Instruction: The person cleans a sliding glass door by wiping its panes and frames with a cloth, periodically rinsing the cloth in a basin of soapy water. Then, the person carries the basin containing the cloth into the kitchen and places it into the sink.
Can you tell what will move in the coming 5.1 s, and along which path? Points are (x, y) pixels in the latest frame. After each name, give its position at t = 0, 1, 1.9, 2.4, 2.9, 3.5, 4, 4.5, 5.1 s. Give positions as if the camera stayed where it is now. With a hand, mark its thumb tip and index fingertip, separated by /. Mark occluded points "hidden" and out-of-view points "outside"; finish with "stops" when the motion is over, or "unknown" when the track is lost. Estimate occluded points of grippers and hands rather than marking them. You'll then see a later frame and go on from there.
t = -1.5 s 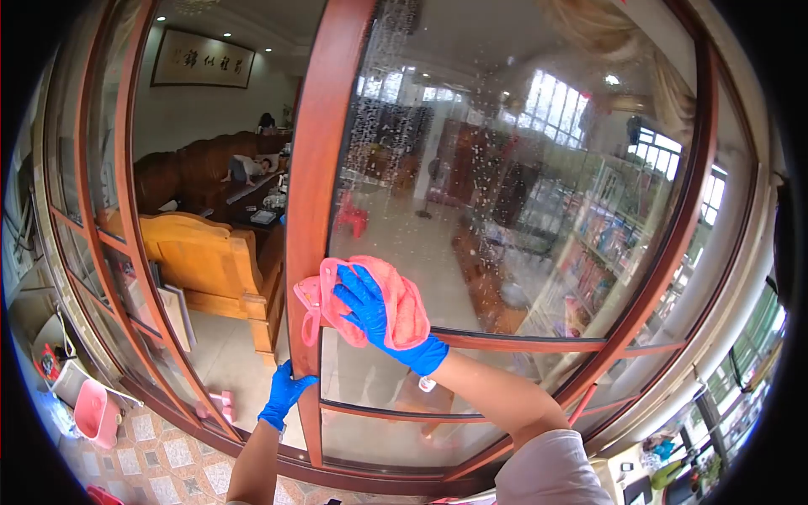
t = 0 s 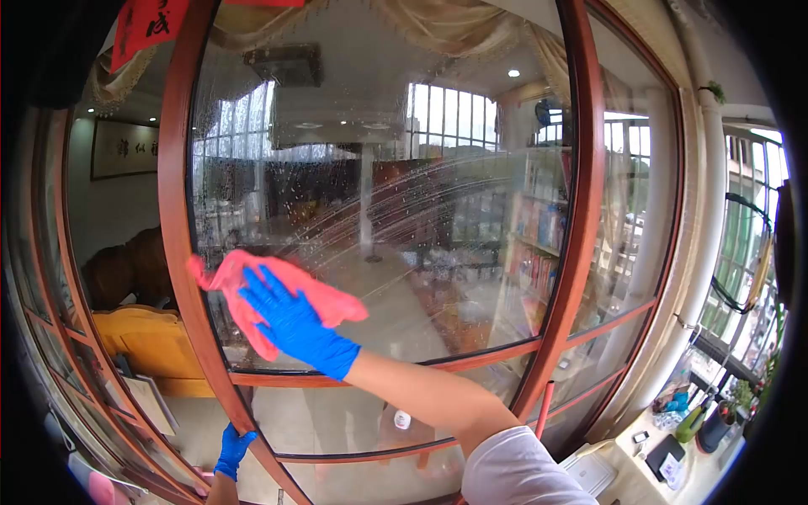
pink cleaning cloth: (278, 297) (406, 92) (519, 115) (443, 320) (387, 393) (382, 375) (467, 370) (379, 301) (274, 252)
left hand: (255, 434)/(246, 421) (256, 435)/(244, 422) (258, 437)/(242, 420) (305, 406)/(295, 381) (369, 356)/(363, 343) (353, 334)/(364, 330) (421, 414)/(436, 392) (187, 352)/(185, 343) (197, 362)/(214, 374)
right hand: (270, 303)/(264, 264) (387, 108)/(401, 68) (490, 119)/(513, 93) (463, 287)/(438, 269) (404, 370)/(381, 377) (436, 381)/(435, 373) (492, 336)/(497, 314) (365, 296)/(362, 272) (254, 277)/(241, 256)

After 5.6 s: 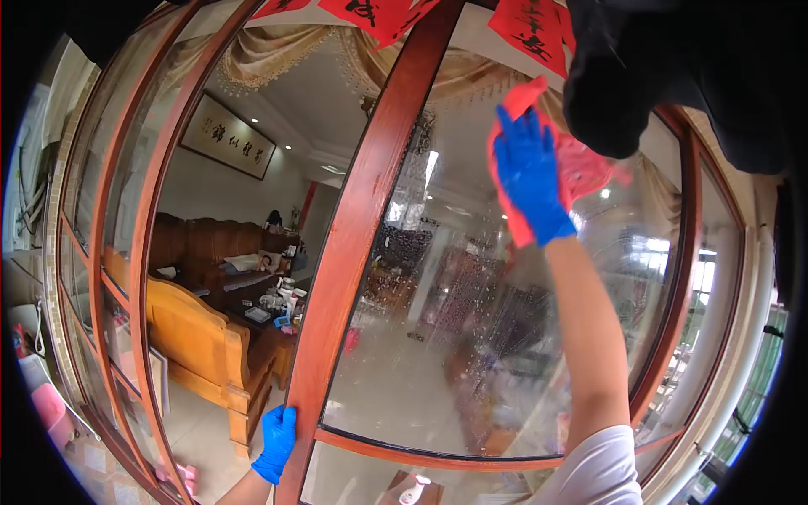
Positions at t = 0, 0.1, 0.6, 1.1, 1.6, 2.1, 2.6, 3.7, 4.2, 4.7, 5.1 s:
pink cleaning cloth: (549, 162) (478, 234) (457, 125) (491, 37) (655, 133) (687, 196) (614, 427) (640, 295) (417, 371) (606, 431) (431, 445)
left hand: (289, 407)/(293, 422) (294, 408)/(296, 421) (294, 411)/(300, 410) (295, 411)/(296, 413) (276, 406)/(277, 410) (238, 405)/(233, 394) (254, 401)/(254, 396) (270, 402)/(274, 406) (278, 399)/(285, 398) (273, 400)/(275, 400) (285, 400)/(290, 414)
right hand: (497, 154)/(498, 121) (430, 259)/(424, 223) (433, 117)/(430, 83) (477, 20)/(478, 6) (631, 103)/(633, 89) (672, 174)/(678, 162) (608, 414)/(623, 393) (629, 285)/(644, 263) (389, 374)/(399, 347) (595, 416)/(613, 402) (390, 446)/(406, 425)

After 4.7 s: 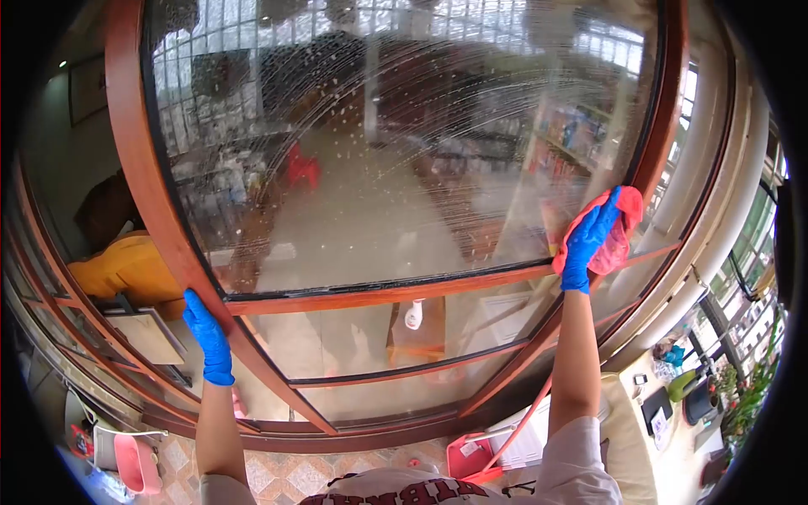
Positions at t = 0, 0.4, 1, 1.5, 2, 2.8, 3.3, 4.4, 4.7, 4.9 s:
pink cleaning cloth: (603, 234) (354, 281) (551, 307) (504, 329) (536, 337) (522, 326) (471, 340) (332, 382) (448, 370) (393, 380)
left hand: (188, 294)/(198, 291) (191, 290)/(209, 300) (184, 292)/(190, 282) (178, 289)/(175, 278) (179, 291)/(169, 282) (183, 293)/(176, 280) (183, 292)/(194, 281) (194, 290)/(210, 294) (194, 289)/(211, 297) (191, 288)/(209, 301)
right hand: (585, 210)/(607, 192) (305, 297)/(312, 262) (535, 294)/(554, 284) (486, 317)/(496, 303) (535, 322)/(548, 318) (503, 319)/(524, 310) (455, 340)/(457, 325) (334, 398)/(324, 386) (431, 373)/(427, 364) (386, 384)/(380, 379)

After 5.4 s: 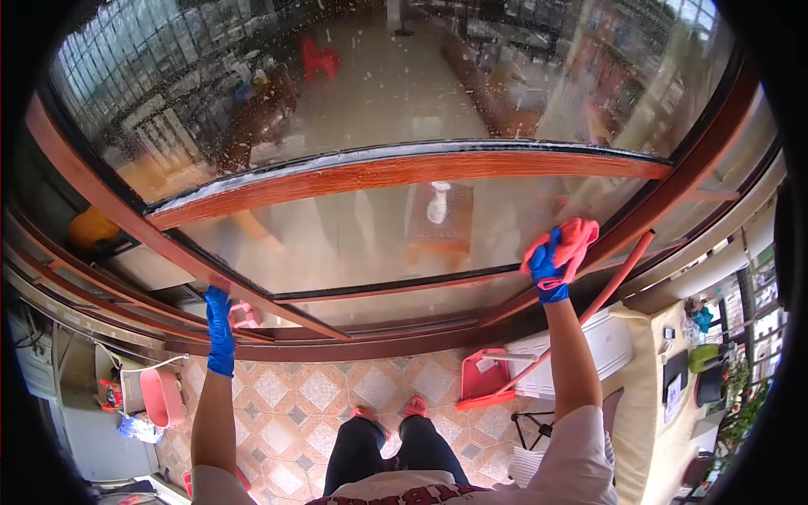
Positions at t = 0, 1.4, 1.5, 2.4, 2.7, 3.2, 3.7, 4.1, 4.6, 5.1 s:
pink cleaning cloth: (563, 249) (364, 312) (490, 305) (350, 341) (383, 319) (376, 342) (457, 313) (367, 324) (523, 295) (466, 321)
left hand: (210, 296)/(218, 284) (258, 307)/(265, 288) (257, 304)/(269, 292) (260, 309)/(273, 306) (260, 309)/(273, 299) (257, 308)/(255, 287) (256, 308)/(246, 291) (255, 306)/(243, 291) (255, 305)/(238, 297) (267, 305)/(253, 295)
right hand: (541, 236)/(560, 219) (356, 313)/(353, 302) (477, 288)/(495, 283) (342, 341)/(338, 338) (375, 326)/(367, 314) (372, 344)/(364, 339) (442, 306)/(457, 302) (360, 330)/(354, 321) (520, 285)/(537, 284) (483, 318)/(483, 314)

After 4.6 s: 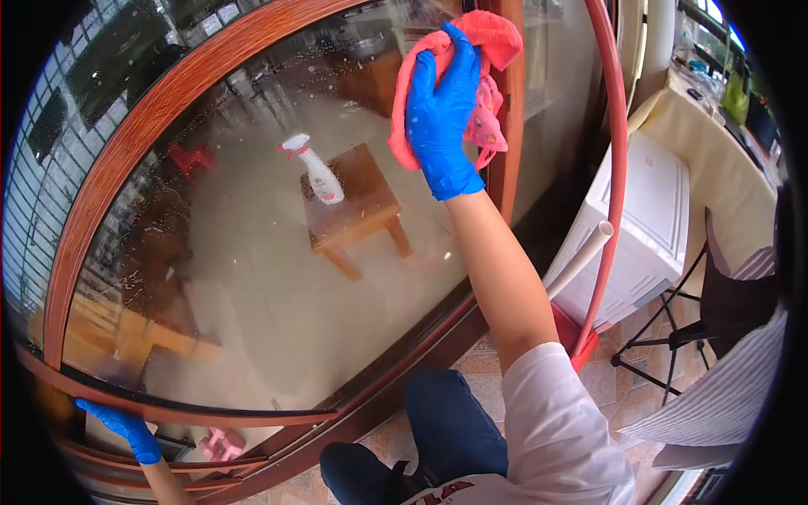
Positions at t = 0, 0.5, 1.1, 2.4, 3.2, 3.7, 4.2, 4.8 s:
pink cleaning cloth: (457, 88) (460, 292) (356, 388) (399, 319) (303, 255) (307, 413) (269, 411) (368, 381)
left hand: (90, 400)/(79, 395) (89, 391)/(85, 386) (86, 399)/(89, 378) (83, 402)/(85, 385) (82, 402)/(82, 379) (81, 398)/(99, 388) (79, 415)/(99, 400) (85, 401)/(92, 385)
right hand: (429, 68)/(458, 41) (479, 271)/(477, 266) (357, 372)/(350, 375) (397, 313)/(407, 295) (292, 274)/(275, 246) (301, 419)/(293, 416) (264, 411)/(250, 405) (367, 392)/(370, 392)

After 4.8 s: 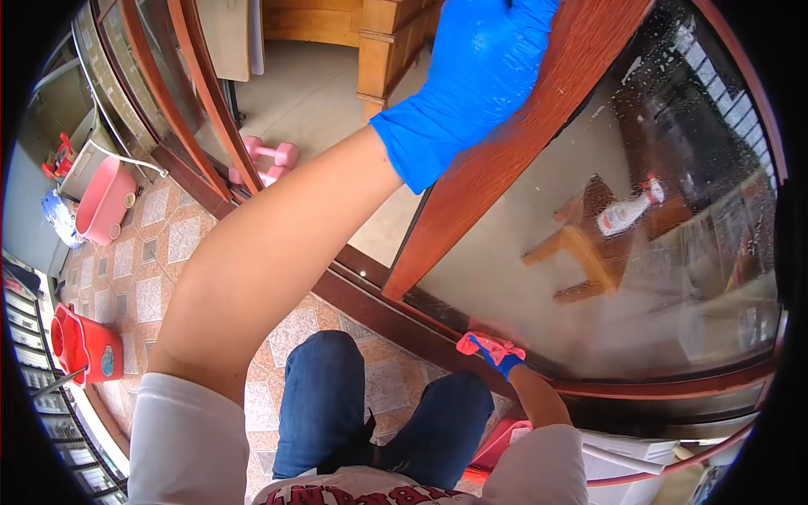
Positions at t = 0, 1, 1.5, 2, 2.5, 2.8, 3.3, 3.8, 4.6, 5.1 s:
red long-handled broom: (669, 468) (704, 452) (675, 490) hidden hidden hidden hidden hidden hidden hidden
red dustpan with white handle: (500, 444) (500, 444) (500, 444) (515, 460) (500, 444) (391, 382) (156, 300) (106, 324) (132, 490) (146, 501)
left hand: outside (432, 98)/(402, 88) (656, 483)/(651, 476) (648, 493)/(655, 484) (613, 500)/(612, 493) outside unknown

